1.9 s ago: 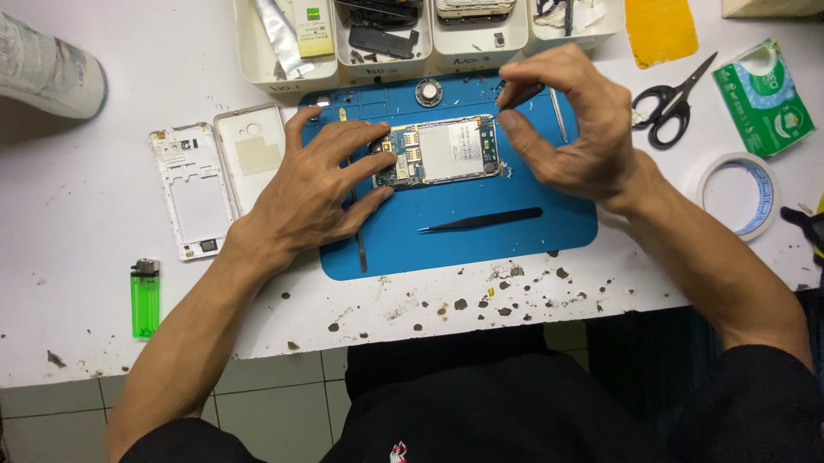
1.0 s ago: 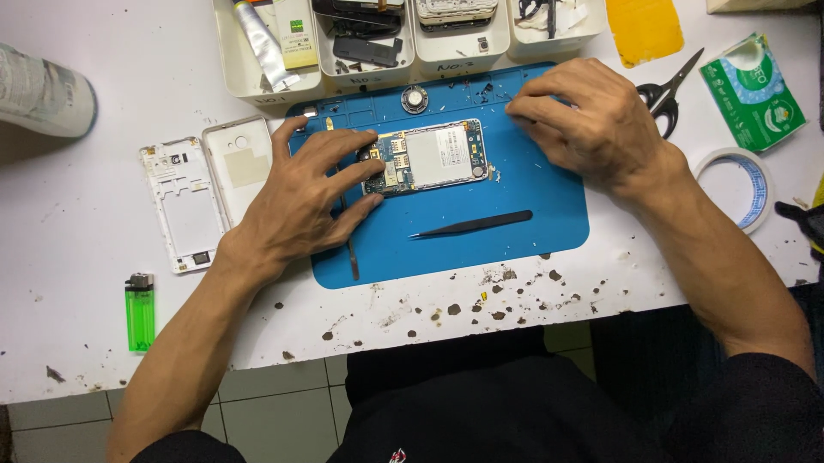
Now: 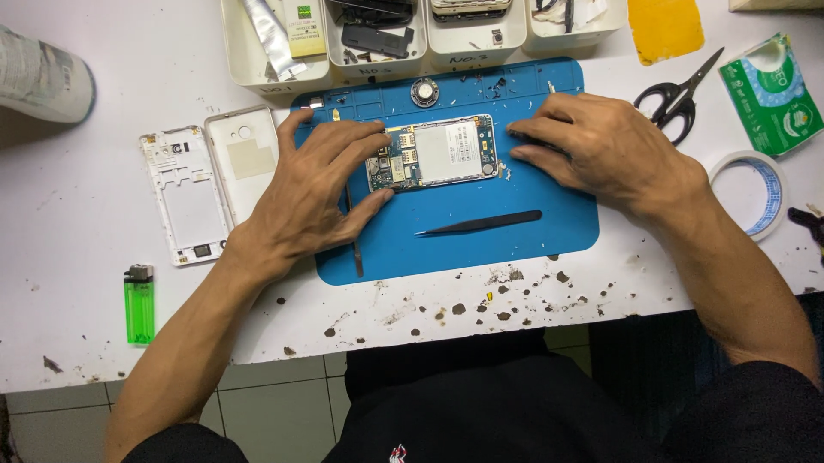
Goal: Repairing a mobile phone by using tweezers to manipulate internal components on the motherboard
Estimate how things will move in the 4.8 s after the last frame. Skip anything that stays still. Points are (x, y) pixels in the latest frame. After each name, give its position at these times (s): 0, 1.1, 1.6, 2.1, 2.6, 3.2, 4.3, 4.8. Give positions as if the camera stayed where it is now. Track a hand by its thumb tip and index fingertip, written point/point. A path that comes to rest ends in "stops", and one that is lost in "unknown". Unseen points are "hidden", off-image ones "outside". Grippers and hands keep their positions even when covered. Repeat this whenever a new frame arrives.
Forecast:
left hand: (392, 195)/(386, 138) (384, 200)/(381, 137) (383, 199)/(380, 136) (382, 198)/(372, 125) (379, 198)/(374, 120) (376, 202)/(372, 121) (388, 195)/(375, 114) (392, 193)/(377, 119)
right hand: (517, 157)/(510, 124) (410, 193)/(405, 127) (410, 192)/(404, 130) (412, 195)/(405, 124) (409, 194)/(404, 126) (413, 190)/(403, 125) (412, 203)/(410, 126) (407, 200)/(401, 132)

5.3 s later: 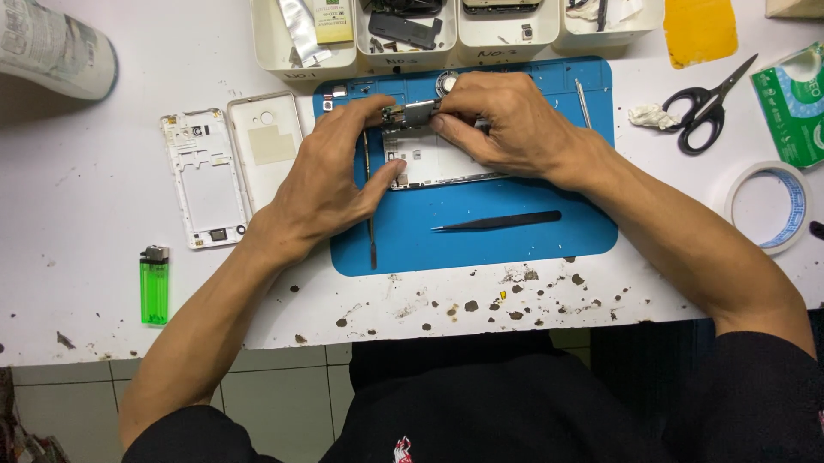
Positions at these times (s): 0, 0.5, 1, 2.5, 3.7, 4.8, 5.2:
green phone motherboard: (411, 116) (414, 106) (436, 95) (410, 99) stops
black tweezers: (502, 221) (502, 221) (502, 221) (502, 221) (486, 128) stops
left hand: (400, 165)/(389, 101) (401, 163)/(380, 94) (401, 166)/(413, 140) (395, 107)/(399, 64) (402, 108)/(408, 64) stops
right hand: (434, 120)/(430, 116) (435, 110)/(442, 109) (447, 110)/(473, 115) (507, 243)/(510, 205) (481, 136)/(478, 113) (473, 131)/(473, 117) (469, 128)/(473, 122)

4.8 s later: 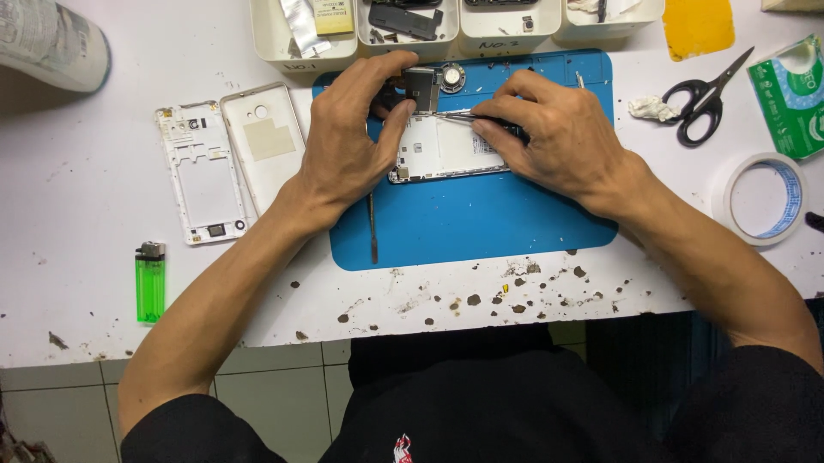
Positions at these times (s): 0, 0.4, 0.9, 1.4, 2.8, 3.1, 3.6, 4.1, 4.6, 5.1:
black tweezers: (487, 120) (483, 121) (483, 123) (485, 122) (486, 126) (485, 123) (493, 161) (481, 212) (490, 207) (490, 207)
left hand: (408, 101)/(412, 58) (410, 97)/(411, 61) (407, 98)/(409, 60) (405, 97)/(411, 57) (405, 94)/(407, 55) (407, 97)/(408, 66) (403, 95)/(403, 65) (411, 107)/(394, 60) (399, 107)/(385, 63) (396, 110)/(386, 61)
right hand: (475, 124)/(475, 109) (472, 121)/(475, 114) (472, 119)/(473, 116) (472, 126)/(477, 111) (472, 124)/(474, 117) (472, 128)/(474, 112) (476, 163)/(468, 148) (472, 215)/(467, 202) (487, 175)/(485, 141) (490, 176)/(495, 167)

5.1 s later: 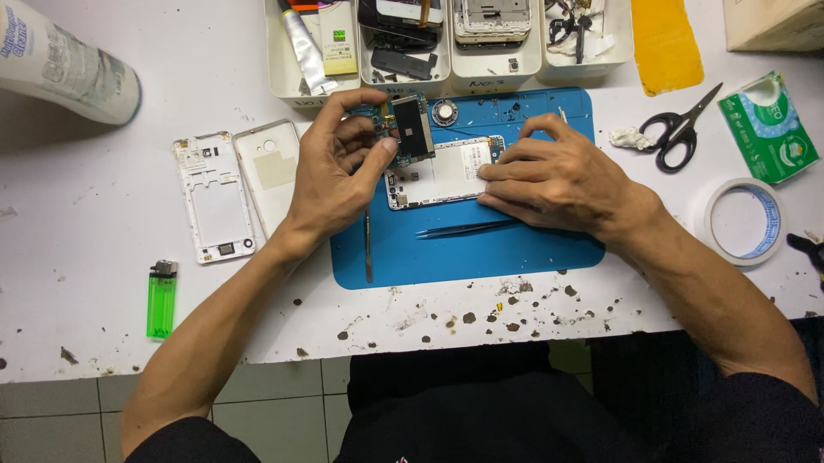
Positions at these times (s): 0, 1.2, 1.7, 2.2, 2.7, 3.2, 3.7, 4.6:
green phone motherboard: (403, 129) (463, 167) (480, 144) (488, 133) (495, 110) (445, 161) (443, 190) (459, 178)
small metal shield cover: hidden hidden hidden hidden hidden (448, 173) (430, 194) (413, 174)
left hand: (394, 141)/(385, 99) (422, 160)/(436, 156) (367, 114)/(366, 119) (367, 111)/(378, 117) (401, 144)/(389, 109) (438, 184)/(434, 132) (429, 192)/(446, 158) (416, 147)/(420, 158)
right hand: (482, 201)/(486, 192) (479, 176)/(473, 152) (488, 154)/(493, 133) (497, 143)/(502, 118) (529, 111)/(510, 103) (459, 204)/(456, 173) (466, 188)/(455, 151) (478, 175)/(474, 153)

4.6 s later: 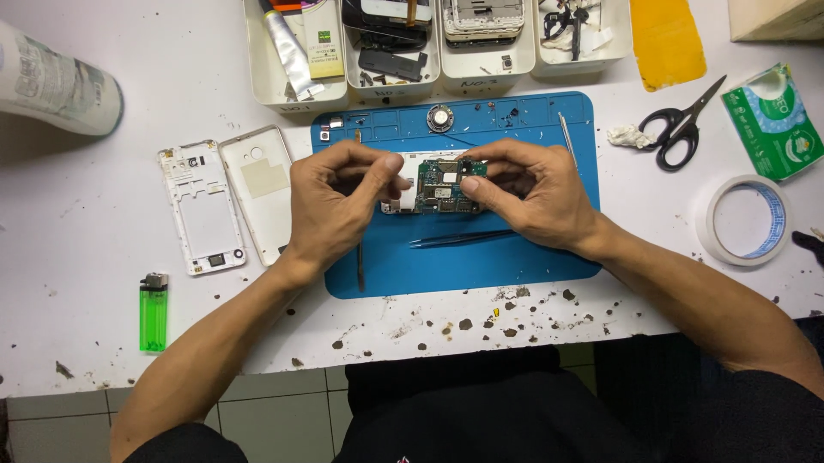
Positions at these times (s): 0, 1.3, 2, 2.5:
green phone motherboard: (451, 185) (511, 105) (514, 92) (516, 90)
opened white phone body: (435, 177) (435, 177) (451, 166) (452, 170)
small metal shield cover: (402, 184) (319, 163) hidden hidden
left hand: (404, 157)/(408, 167) (358, 132)/(363, 160) (407, 220)/(415, 157) (406, 222)/(416, 157)
right hand: (470, 181)/(465, 159) (513, 141)/(535, 69) (518, 128)/(535, 51) (519, 125)/(538, 49)

